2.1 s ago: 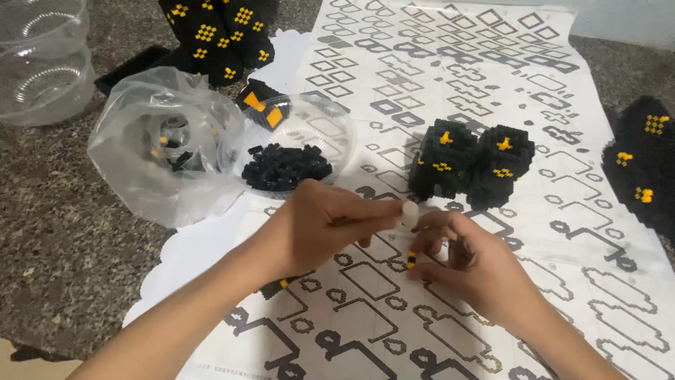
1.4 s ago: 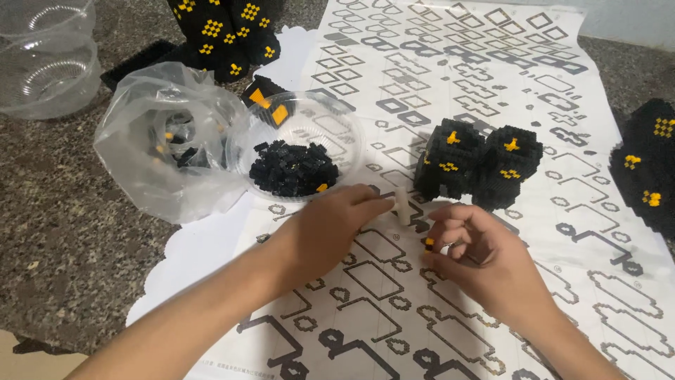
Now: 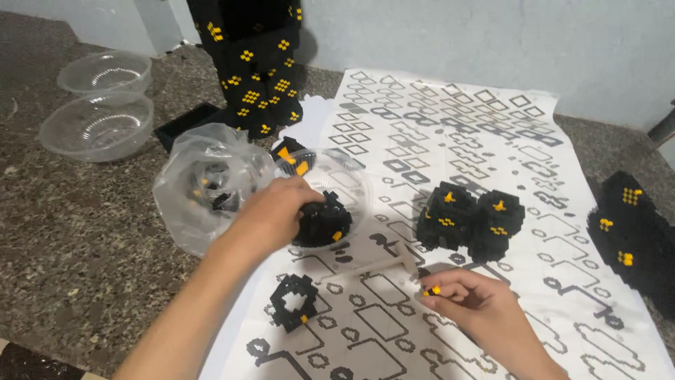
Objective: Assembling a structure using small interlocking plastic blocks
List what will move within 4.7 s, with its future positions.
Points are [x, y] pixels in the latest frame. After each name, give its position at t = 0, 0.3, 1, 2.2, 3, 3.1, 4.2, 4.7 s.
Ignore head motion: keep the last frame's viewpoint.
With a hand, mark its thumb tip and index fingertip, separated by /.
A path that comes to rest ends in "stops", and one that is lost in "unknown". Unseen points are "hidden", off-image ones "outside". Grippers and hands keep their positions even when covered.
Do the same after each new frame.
left hand: [289, 214]/[324, 203] [295, 227]/[331, 218] [290, 221]/[331, 188] [289, 228]/[326, 212] [295, 227]/[322, 196] [298, 227]/[326, 205] [301, 234]/[324, 207] [309, 206]/[324, 202]

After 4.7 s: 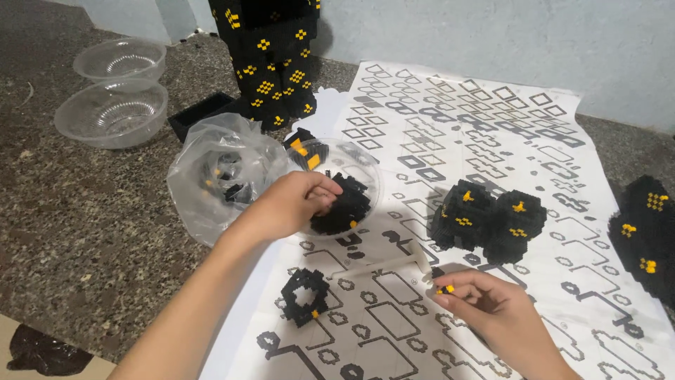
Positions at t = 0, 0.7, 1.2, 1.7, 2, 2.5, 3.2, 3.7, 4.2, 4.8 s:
tiny black block: hidden hidden hidden hidden hidden hidden hidden [410, 236] [421, 252] [431, 270]
left hand: [323, 201]/[338, 197] [330, 204]/[342, 192] [311, 231]/[349, 200] [318, 230]/[342, 206] [304, 221]/[332, 217] [299, 228]/[312, 236] [303, 228]/[313, 233] [399, 238]/[408, 234] [411, 251]/[423, 248] [419, 274]/[428, 266]
right hand: [440, 300]/[435, 286] [440, 299]/[434, 288] [441, 300]/[436, 287] [441, 300]/[434, 288] [440, 300]/[434, 287] [442, 300]/[433, 287] [443, 299]/[433, 281] [444, 303]/[432, 280] [443, 299]/[432, 283] [452, 291]/[444, 271]

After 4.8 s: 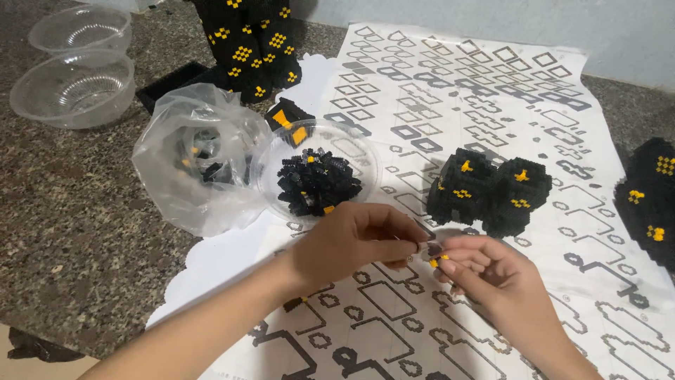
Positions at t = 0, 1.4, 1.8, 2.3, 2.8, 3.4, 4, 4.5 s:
left hand: [411, 251]/[421, 242] [311, 200]/[333, 167] [308, 200]/[332, 184] [307, 200]/[322, 191] [307, 201]/[329, 192] [311, 198]/[340, 187] [320, 203]/[337, 204] [355, 162]/[365, 156]

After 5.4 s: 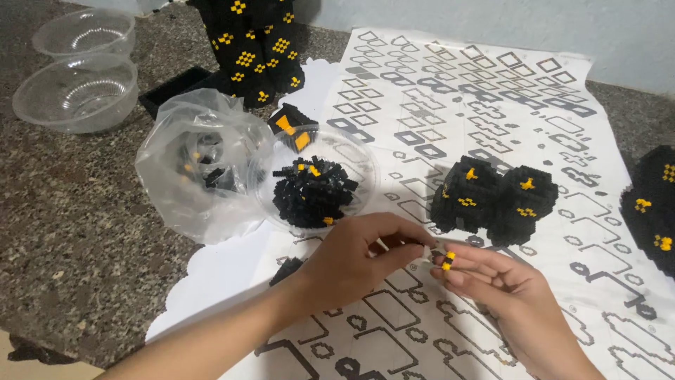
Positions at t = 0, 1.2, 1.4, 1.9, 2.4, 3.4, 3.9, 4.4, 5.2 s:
small white plastic mallet: [403, 249] [403, 249] [403, 249] [403, 249] [403, 249] [403, 249] [403, 249] [431, 251] [437, 283]
small black and yellow block assembly: [447, 261] [449, 274] [448, 276] [446, 280] [446, 281] [445, 283] [442, 279] [420, 293] [423, 286]
tiny black block: [432, 250] [439, 272] hidden hidden hidden hidden hidden hidden hidden
left hand: [418, 247]/[433, 245] [432, 279]/[441, 270] [434, 276]/[441, 267] [433, 278]/[443, 269] [434, 278]/[448, 271] [433, 277]/[442, 273] [435, 270]/[436, 254] [409, 247]/[414, 251] [417, 302]/[435, 309]
right hand: [452, 281]/[442, 248] [454, 284]/[452, 272] [452, 288]/[449, 276] [452, 290]/[453, 284] [453, 291]/[454, 289] [452, 294]/[451, 287] [446, 288]/[445, 281] [435, 295]/[439, 289] [446, 292]/[445, 288]

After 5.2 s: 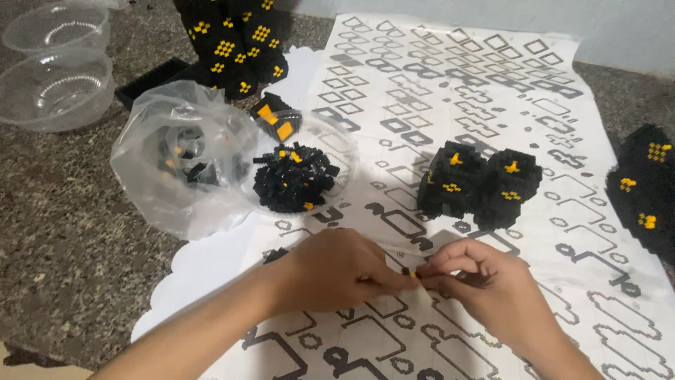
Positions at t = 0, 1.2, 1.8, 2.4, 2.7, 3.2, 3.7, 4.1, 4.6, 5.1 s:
small white plastic mallet: [413, 268] [421, 283] [425, 282] [425, 272] [425, 257] [425, 270] [427, 255] [423, 258] [408, 231] [378, 234]
left hand: [400, 288]/[418, 294] [401, 283]/[414, 278] [404, 283]/[417, 274] [401, 274]/[418, 265] [400, 259]/[418, 249] [398, 272]/[415, 262] [400, 253]/[420, 247] [400, 260]/[414, 249] [370, 232]/[402, 223] [403, 271]/[409, 260]
right hand: [431, 278]/[430, 273] [440, 280]/[432, 275] [433, 277]/[430, 272] [437, 276]/[432, 278] [431, 277]/[429, 278] [430, 280]/[441, 283] [428, 281]/[434, 277] [427, 282]/[437, 281] [435, 278]/[427, 282] [433, 275]/[431, 249]

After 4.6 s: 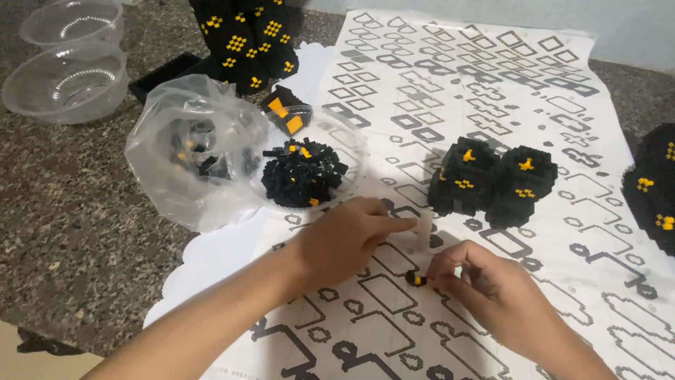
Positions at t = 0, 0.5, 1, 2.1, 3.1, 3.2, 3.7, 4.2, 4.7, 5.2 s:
small white plastic mallet: [421, 228] [390, 231] stops
small black and yellow block assembly: [416, 279] [432, 263] [444, 256] [444, 258] [445, 252] [445, 252] [445, 252] [446, 248] [458, 241] [458, 241]
tiny black block: hidden hidden hidden hidden [323, 149] [321, 147] [341, 145] [380, 184] [417, 233] [411, 219]
left hand: [383, 229]/[415, 220] [417, 267]/[423, 257] [430, 269]/[434, 260] [310, 131]/[312, 132] [325, 157]/[319, 152] [324, 159]/[318, 145] [341, 153]/[345, 146] [370, 187]/[381, 189] [410, 239]/[416, 230] [405, 224]/[413, 214]
right hand: [448, 276]/[439, 280] [447, 273]/[445, 246] [453, 266]/[445, 250] [449, 267]/[444, 257] [449, 261]/[447, 253] [448, 262]/[447, 254] [448, 262]/[449, 254] [452, 259]/[443, 236] [469, 245]/[457, 231] [472, 239]/[460, 231]

